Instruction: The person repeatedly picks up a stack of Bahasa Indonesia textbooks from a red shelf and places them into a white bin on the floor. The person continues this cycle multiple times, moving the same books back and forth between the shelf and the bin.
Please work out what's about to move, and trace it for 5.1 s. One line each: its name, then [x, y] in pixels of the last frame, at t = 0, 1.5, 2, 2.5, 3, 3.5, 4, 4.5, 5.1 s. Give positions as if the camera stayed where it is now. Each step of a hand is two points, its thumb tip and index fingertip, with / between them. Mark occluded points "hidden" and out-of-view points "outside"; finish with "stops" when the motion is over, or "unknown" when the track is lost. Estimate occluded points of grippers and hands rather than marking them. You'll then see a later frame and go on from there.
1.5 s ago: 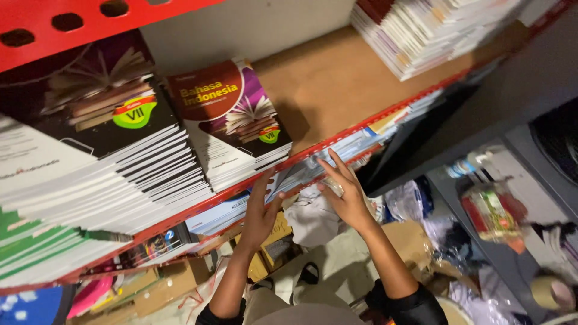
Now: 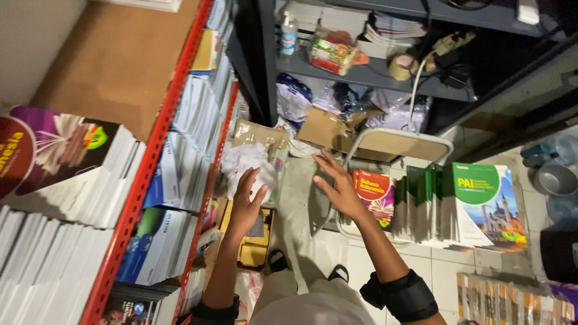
red Bahasa Indonesia textbook bunch: [373, 198] [373, 198] [373, 198] [373, 198] [411, 135] [406, 136] [405, 138] [404, 138] [404, 145]
left hand: [266, 187]/[258, 169] [401, 180]/[396, 172] [396, 165]/[392, 162] [390, 162]/[386, 159] [395, 147]/[381, 136] [397, 147]/[381, 136] [394, 148]/[383, 136] [391, 145]/[385, 136] [392, 151]/[388, 143]
right hand: [314, 180]/[314, 157] [451, 175]/[451, 161] [447, 152]/[446, 144] [436, 143]/[435, 138] [416, 144]/[424, 132] [409, 148]/[417, 133] [410, 155]/[415, 137] [409, 158]/[414, 138] [408, 158]/[417, 143]

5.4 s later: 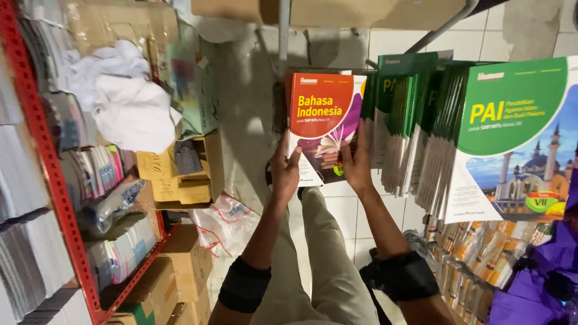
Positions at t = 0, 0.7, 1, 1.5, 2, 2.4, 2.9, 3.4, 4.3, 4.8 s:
red Bahasa Indonesia textbook bunch: [325, 128] [317, 157] [301, 157] [243, 165] [147, 179] [21, 208] outside outside outside outside
left hand: [300, 146]/[289, 128] [282, 229]/[259, 180] [258, 271]/[222, 213] [191, 310]/[124, 273] outside outside outside outside unknown
right hand: [343, 141]/[361, 119] [360, 204]/[383, 160] [361, 225]/[388, 173] [318, 290]/[348, 225] outside/[141, 292] outside outside unknown

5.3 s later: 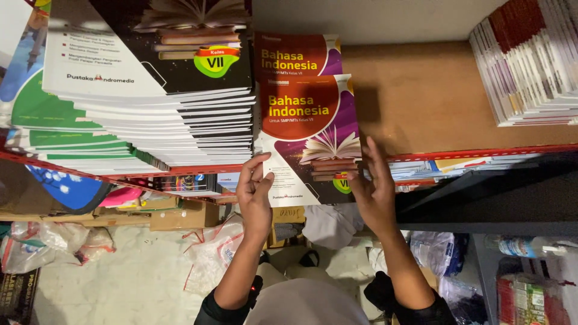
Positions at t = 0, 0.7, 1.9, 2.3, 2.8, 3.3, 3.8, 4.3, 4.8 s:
red Bahasa Indonesia textbook bunch: [309, 141] [299, 125] [294, 92] [294, 90] [300, 96] stops
left hand: [272, 176]/[267, 156] [256, 169]/[258, 161] [275, 158]/[290, 139] [280, 149]/[290, 136] [284, 163]/[291, 159] [303, 185]/[311, 173] [299, 226]/[311, 201] [308, 250]/[320, 228] [324, 300]/[339, 284]
right hand: [349, 172]/[369, 140] [311, 191]/[309, 162] [304, 151]/[302, 125] [302, 148]/[300, 123] [328, 150]/[333, 123] [343, 191]/[353, 162] [331, 248]/[354, 227] [328, 305]/[357, 292] outside

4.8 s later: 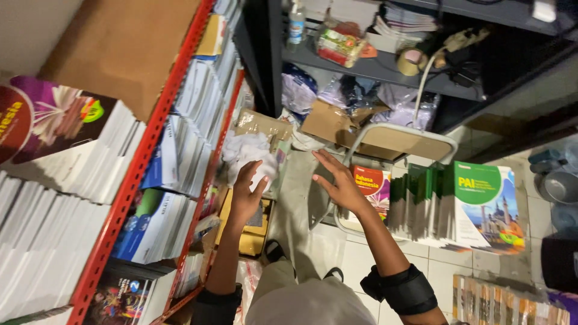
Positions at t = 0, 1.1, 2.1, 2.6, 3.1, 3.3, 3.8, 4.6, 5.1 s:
red Bahasa Indonesia textbook bunch: [370, 191] [370, 191] [370, 191] [370, 191] [388, 173] [385, 171] [384, 171] [386, 168] [383, 179]
left hand: [267, 179]/[261, 162] [381, 187]/[377, 174] [367, 192]/[365, 185] [378, 183]/[372, 172] [383, 175]/[370, 161] [379, 173]/[370, 161] [375, 173]/[367, 163] [377, 172]/[374, 162] [378, 176]/[374, 164]
right hand: [314, 178]/[314, 151] [441, 194]/[446, 171] [424, 192]/[429, 175] [412, 190]/[417, 174] [403, 182]/[412, 165] [397, 182]/[412, 169] [396, 180]/[411, 167] [393, 185]/[406, 166] [394, 177]/[404, 164]

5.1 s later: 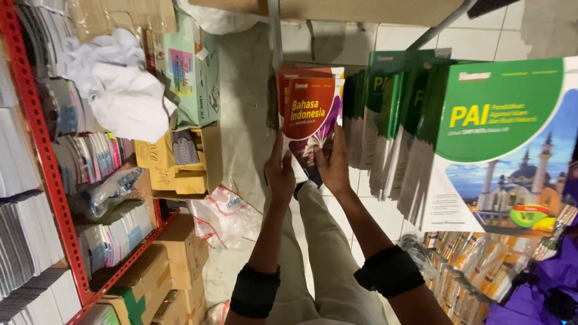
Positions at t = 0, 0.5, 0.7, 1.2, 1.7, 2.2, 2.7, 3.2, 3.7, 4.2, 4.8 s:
red Bahasa Indonesia textbook bunch: [312, 129] [299, 142] [290, 137] [199, 196] outside outside hidden hidden hidden hidden hidden
left hand: [288, 151]/[280, 129] [263, 172]/[242, 146] [245, 183]/[214, 141] [105, 286]/[52, 188] outside outside unknown
right hand: [317, 147]/[336, 120] [328, 161]/[352, 128] [334, 164]/[365, 117] [312, 242]/[364, 140] [110, 269]/[74, 156] outside unknown

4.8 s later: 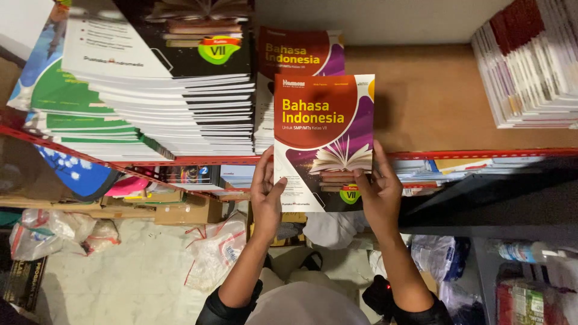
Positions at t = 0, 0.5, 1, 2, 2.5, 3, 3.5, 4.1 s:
red Bahasa Indonesia textbook bunch: [323, 143] [308, 134] [299, 117] [295, 85] [295, 83] [295, 80] [290, 91] [290, 91]
left hand: [287, 181]/[274, 147] [268, 167]/[263, 143] [271, 161]/[267, 144] [274, 148]/[284, 126] [274, 144]/[286, 127] [276, 148]/[286, 142] [286, 166]/[296, 156] [283, 189]/[292, 173]
right hand: [356, 170]/[374, 140] [324, 188]/[335, 149] [310, 176]/[309, 152] [298, 141]/[300, 118] [300, 138]/[301, 115] [306, 138]/[304, 116] [326, 157]/[341, 125] [324, 201]/[348, 179]

